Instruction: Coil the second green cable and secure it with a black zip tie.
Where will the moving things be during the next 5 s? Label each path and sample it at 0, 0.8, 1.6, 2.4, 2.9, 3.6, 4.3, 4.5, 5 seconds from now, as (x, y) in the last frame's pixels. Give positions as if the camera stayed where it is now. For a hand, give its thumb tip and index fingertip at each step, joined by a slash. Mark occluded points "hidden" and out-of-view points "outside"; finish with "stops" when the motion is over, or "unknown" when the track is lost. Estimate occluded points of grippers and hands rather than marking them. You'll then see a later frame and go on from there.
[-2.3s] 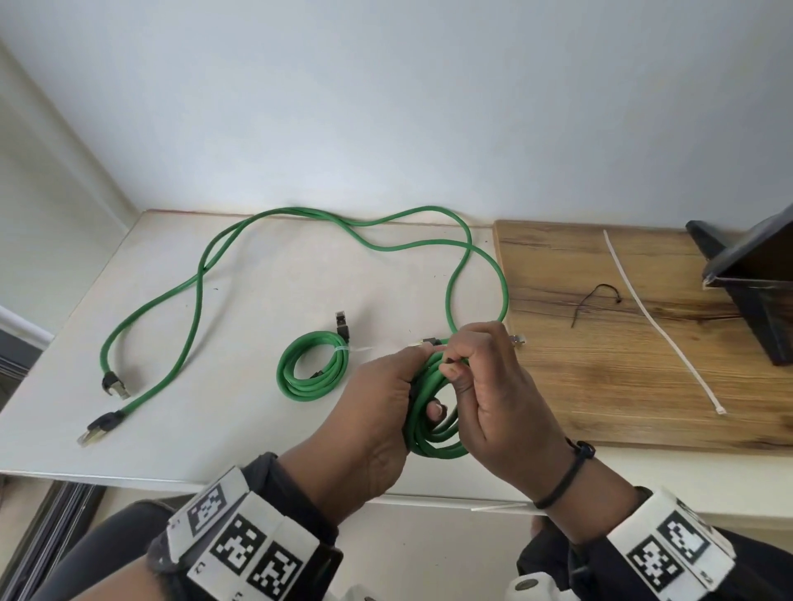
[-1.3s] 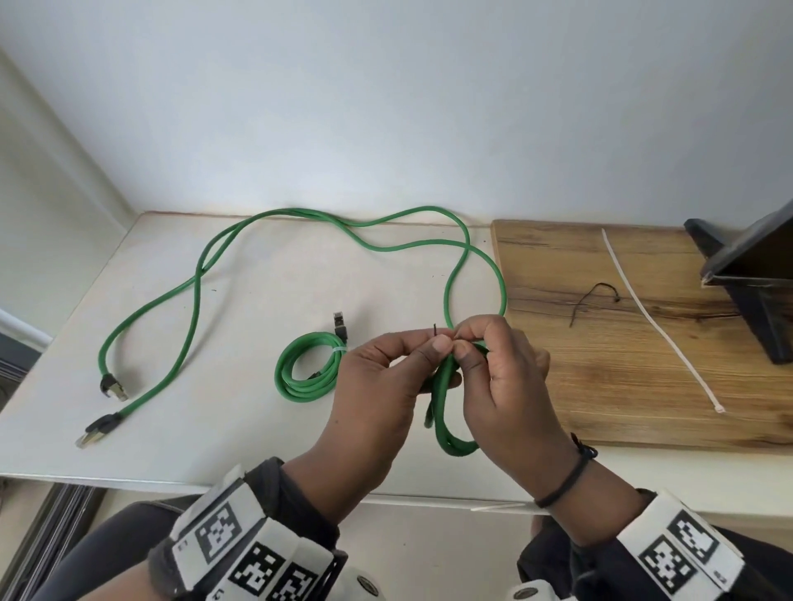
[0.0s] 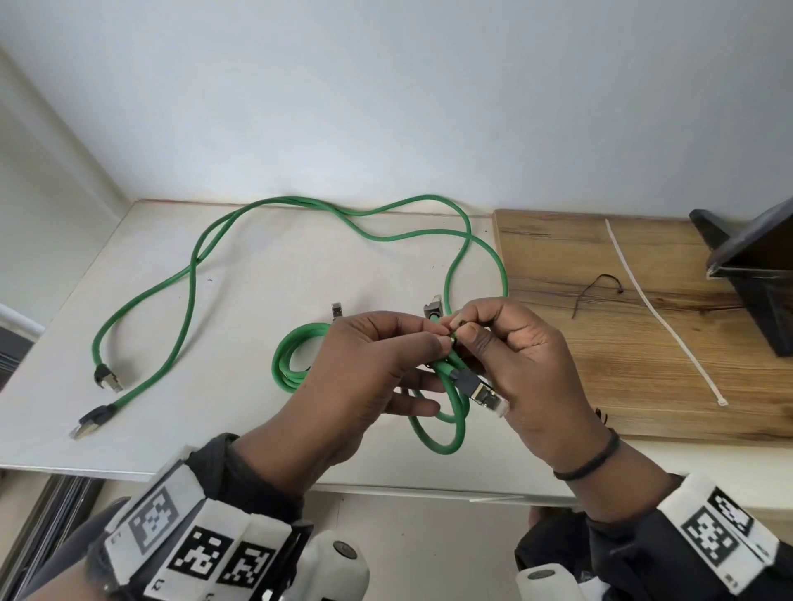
black zip tie: (451, 337) (442, 355) (442, 352) (448, 345) (445, 345) (448, 349) (447, 351) (448, 348) (452, 340)
left hand: (448, 346)/(455, 345) (439, 361)/(444, 367) (442, 363)/(439, 348) (446, 353)/(454, 348) (443, 349)/(453, 353) (446, 351)/(442, 358) (438, 356)/(438, 361) (433, 357)/(433, 352) (437, 349)/(452, 334)
right hand: (456, 331)/(453, 332) (456, 344)/(444, 348) (452, 346)/(443, 343) (451, 350)/(454, 338) (442, 343)/(447, 345) (449, 344)/(450, 358) (450, 337)/(435, 351) (448, 337)/(429, 346) (458, 325)/(436, 324)

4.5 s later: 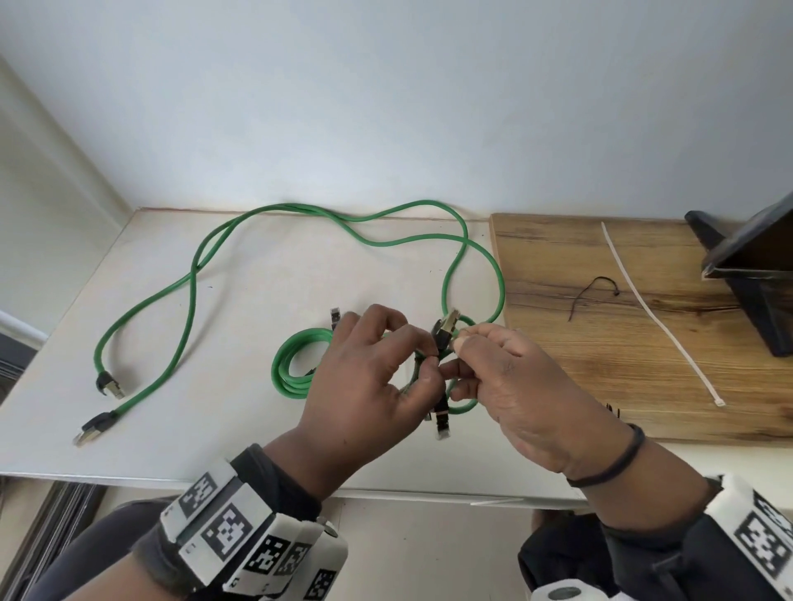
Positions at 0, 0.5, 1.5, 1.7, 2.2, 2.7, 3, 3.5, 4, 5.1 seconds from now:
green ethernet cable: (446, 379) (442, 382) (424, 398) (427, 395) (427, 404) (420, 421) (420, 422) (418, 421) (407, 421) (409, 429)
black zip tie: (446, 352) (450, 344) (435, 346) (436, 347) (444, 342) (442, 382) (448, 393) (449, 391) (444, 375) (440, 417)
left hand: (431, 361)/(431, 356) (435, 353)/(450, 338) (436, 354)/(429, 344) (449, 362)/(425, 332) (426, 346)/(433, 365) (440, 386)/(439, 396) (446, 401)/(446, 412) (445, 400)/(440, 411) (422, 384)/(425, 396) (436, 422)/(438, 425)
right hand: (446, 341)/(428, 350) (456, 328)/(434, 328) (460, 338)/(456, 344) (467, 335)/(463, 338) (462, 337)/(455, 344) (436, 378)/(445, 389) (445, 398)/(457, 418) (453, 395)/(472, 408) (471, 373)/(501, 372) (443, 419)/(464, 433)

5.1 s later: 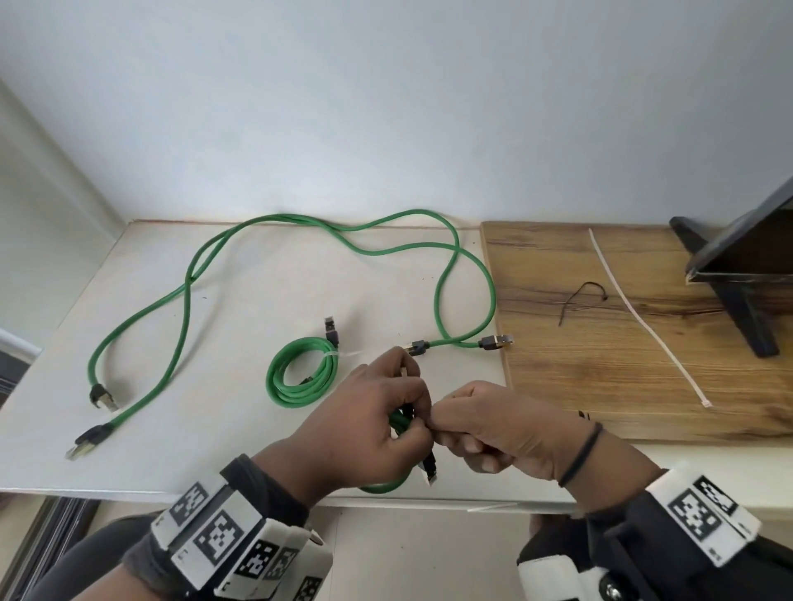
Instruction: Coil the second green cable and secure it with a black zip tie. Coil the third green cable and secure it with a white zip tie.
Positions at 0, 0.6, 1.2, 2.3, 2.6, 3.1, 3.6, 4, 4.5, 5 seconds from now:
green ethernet cable: (399, 436) (399, 432) (403, 438) (401, 434) (394, 428) (371, 427) (328, 341) (345, 288) (348, 307) (354, 306)
black zip tie: (429, 424) (427, 392) (428, 388) (424, 382) (407, 371) (389, 354) (332, 290) (345, 251) (355, 277) (341, 275)
left hand: (425, 429)/(427, 431) (424, 399)/(418, 406) (422, 395)/(419, 404) (418, 390)/(412, 398) (403, 380)/(402, 386) (380, 364)/(384, 368) (314, 311)/(300, 290) (260, 308)/(260, 298) (263, 314)/(265, 303) (240, 302)/(234, 297)
right hand: (433, 426)/(452, 439) (425, 397)/(454, 404) (435, 392)/(461, 398) (429, 384)/(455, 401) (407, 363)/(407, 367) (385, 383)/(367, 359) (350, 309)/(333, 300) (361, 264)/(346, 255) (363, 281)/(363, 276) (362, 253)/(366, 251)

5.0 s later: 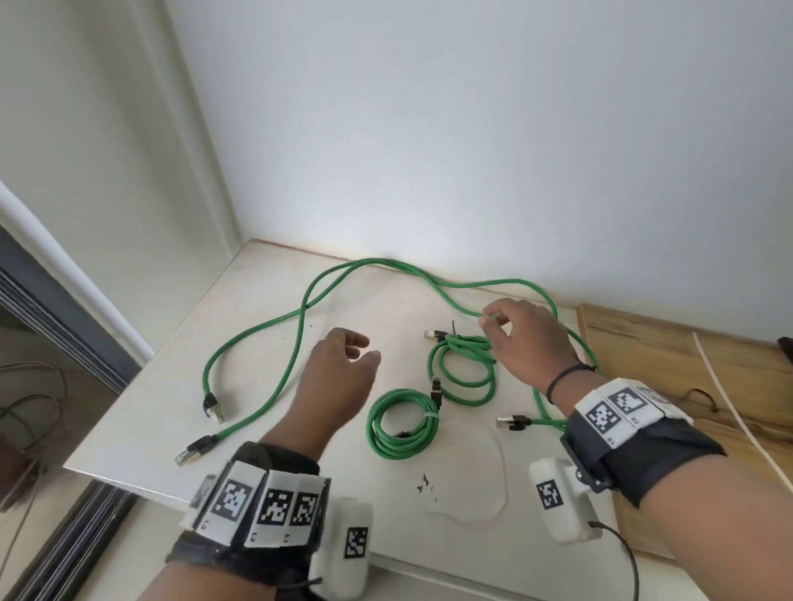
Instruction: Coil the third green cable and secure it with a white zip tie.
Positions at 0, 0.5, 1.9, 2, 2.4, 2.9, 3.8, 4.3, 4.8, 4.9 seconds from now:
green ethernet cable: (406, 269) (405, 268) (444, 283) (481, 253) (735, 103) (573, 302) (509, 218) (417, 274) (545, 425) (495, 401)
left hand: (370, 345)/(362, 337) (204, 409)/(202, 421) unknown
right hand: (484, 317)/(482, 315) (470, 351)/(460, 330) (482, 143)/(497, 194) (549, 133)/(566, 180) outside unknown

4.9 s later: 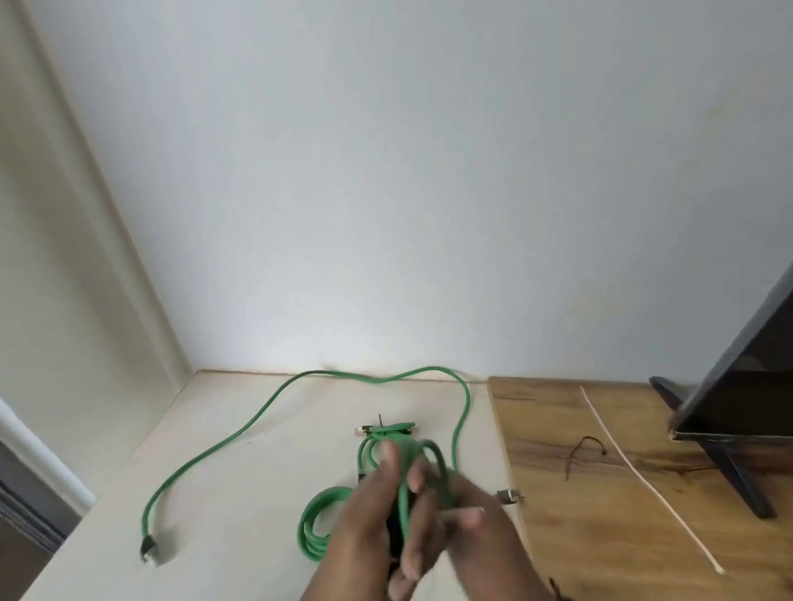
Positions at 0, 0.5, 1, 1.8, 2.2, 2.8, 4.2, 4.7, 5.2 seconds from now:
green ethernet cable: (415, 483) (321, 479) (437, 530) (431, 536) (433, 526) (442, 512) (363, 476) (420, 506) (444, 525)
left hand: (394, 433)/(425, 495) (309, 430)/(330, 441) (439, 489)/(453, 537) (428, 482)/(422, 538) (416, 472)/(432, 539) (445, 504)/(441, 531) (337, 422)/(347, 448) (443, 504)/(450, 512) (478, 548)/(439, 584)
right hand: (397, 528)/(394, 522) (423, 512)/(419, 495) (466, 481)/(461, 467) (461, 532)/(427, 515) (443, 529)/(451, 515) (443, 491)/(460, 498) (449, 508)/(419, 479) (443, 539)/(442, 526) (434, 559)/(444, 490)

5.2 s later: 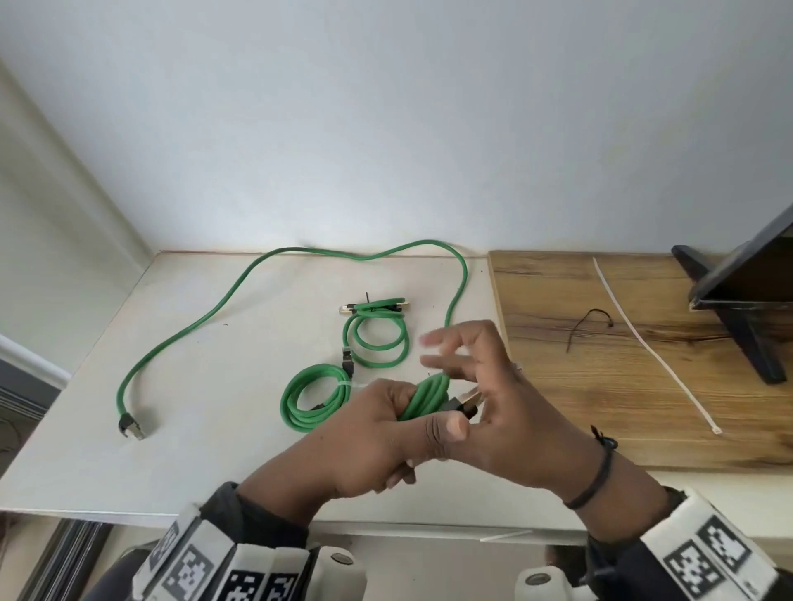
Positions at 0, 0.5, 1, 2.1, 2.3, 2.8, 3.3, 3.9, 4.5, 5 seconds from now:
green ethernet cable: (429, 400) (449, 411) (467, 401) (374, 346) (377, 352) (425, 381) (425, 382) (426, 380) (400, 358) (454, 385)
white zip tie: (646, 346) (646, 346) (625, 302) (444, 380) (443, 398) (442, 398) (436, 394) (445, 390) (471, 404) (509, 429)
left hand: (468, 425)/(422, 459) (442, 370)/(444, 414) (443, 355)/(456, 382) (356, 322)/(359, 353) (367, 328)/(369, 356) (418, 357)/(409, 382) (421, 359)/(416, 386) (416, 353)/(414, 380) (387, 334)/(394, 360) (464, 380)/(457, 385)
right hand: (416, 434)/(430, 363) (439, 385)/(437, 364) (573, 297)/(578, 321) (454, 384)/(458, 390) (454, 402)/(450, 405) (429, 400)/(433, 385) (433, 401)/(440, 401) (445, 396)/(464, 400) (469, 392)/(470, 403) (455, 388)/(448, 389)

